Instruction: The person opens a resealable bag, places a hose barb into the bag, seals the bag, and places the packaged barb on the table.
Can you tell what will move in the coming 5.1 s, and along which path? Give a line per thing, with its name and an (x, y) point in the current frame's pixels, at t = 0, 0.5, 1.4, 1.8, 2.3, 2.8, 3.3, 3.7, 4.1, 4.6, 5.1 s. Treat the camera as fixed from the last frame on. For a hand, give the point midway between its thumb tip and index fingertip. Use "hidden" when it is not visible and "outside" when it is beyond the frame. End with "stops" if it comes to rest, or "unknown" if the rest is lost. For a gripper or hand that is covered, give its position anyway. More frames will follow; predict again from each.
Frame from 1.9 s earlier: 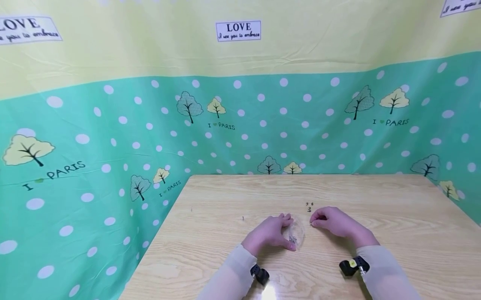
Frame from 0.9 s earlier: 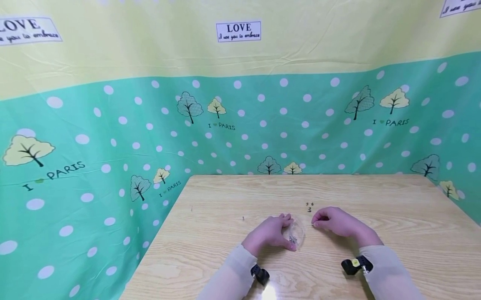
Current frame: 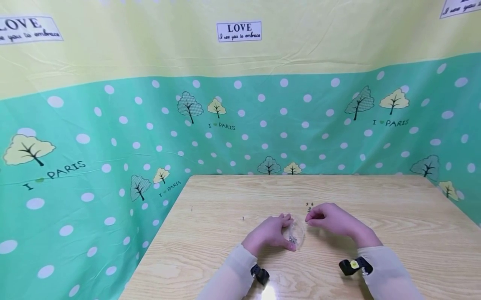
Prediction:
small metal hose barb: (307, 223) (302, 221) (296, 224) hidden hidden hidden hidden hidden hidden hidden hidden
small metal hose barb: (309, 211) (309, 211) (309, 211) (309, 211) (309, 211) (310, 212) (311, 212) (312, 213) (313, 215) (313, 217) (318, 217)
right hand: (306, 226) (302, 225) (295, 228) (296, 227) (314, 217) (308, 215) (308, 216) (312, 218) (312, 218) (313, 218) (317, 219)

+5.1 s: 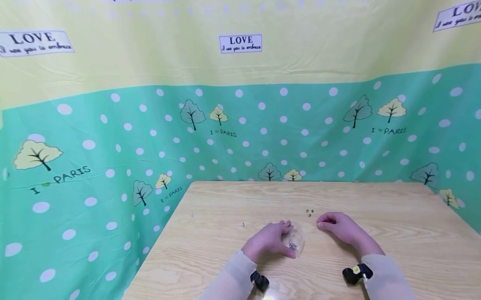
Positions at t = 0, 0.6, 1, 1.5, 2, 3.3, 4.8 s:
small metal hose barb: (318, 224) (318, 225) (317, 225) (317, 225) (307, 227) (302, 226) hidden
right hand: (317, 226) (317, 227) (317, 228) (316, 229) (306, 229) (301, 229) (313, 212)

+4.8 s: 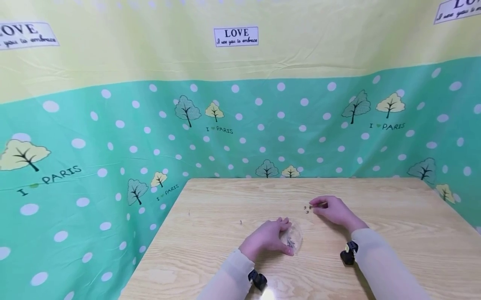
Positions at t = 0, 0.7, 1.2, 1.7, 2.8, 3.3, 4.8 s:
small metal hose barb: (310, 208) (310, 208) (309, 209) (310, 209) (315, 209) (317, 214) (300, 225)
right hand: (310, 209) (309, 211) (309, 212) (309, 212) (314, 211) (317, 218) (300, 227)

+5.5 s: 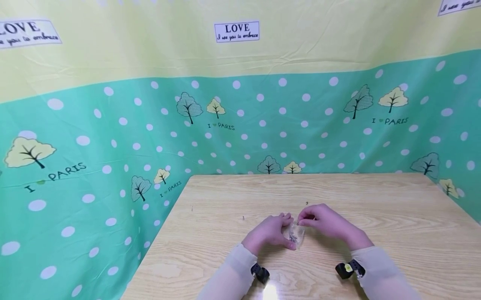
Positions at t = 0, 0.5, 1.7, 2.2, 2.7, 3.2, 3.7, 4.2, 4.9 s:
right hand: (298, 225) (296, 224) (309, 209) (308, 209) (309, 210) (309, 211) (310, 210) (310, 210) (312, 215)

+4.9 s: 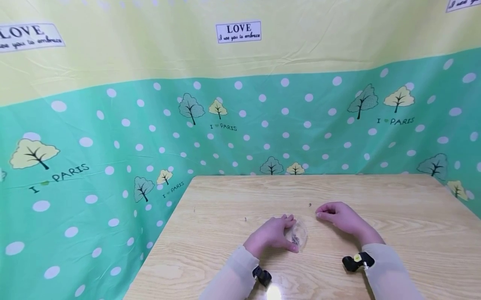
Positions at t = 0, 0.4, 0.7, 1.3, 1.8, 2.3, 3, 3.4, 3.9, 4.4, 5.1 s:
small metal hose barb: (316, 214) (312, 217) (306, 219) (303, 222) (301, 221) hidden hidden hidden hidden hidden hidden
right hand: (315, 217) (311, 218) (305, 220) (301, 224) (300, 224) (300, 222) (314, 216) (316, 205) (309, 206) stops

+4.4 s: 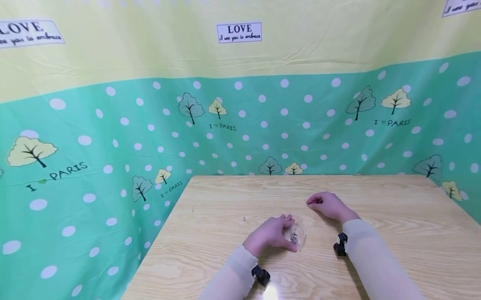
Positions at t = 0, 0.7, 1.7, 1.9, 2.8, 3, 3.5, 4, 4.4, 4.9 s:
small metal hose barb: (307, 205) (308, 206) (310, 206) (311, 208) (312, 218) (311, 220) (307, 223) (301, 223) (298, 221) hidden
right hand: (307, 206) (308, 208) (310, 208) (310, 209) (312, 219) (311, 222) (306, 225) (302, 227) (297, 224) (298, 224)

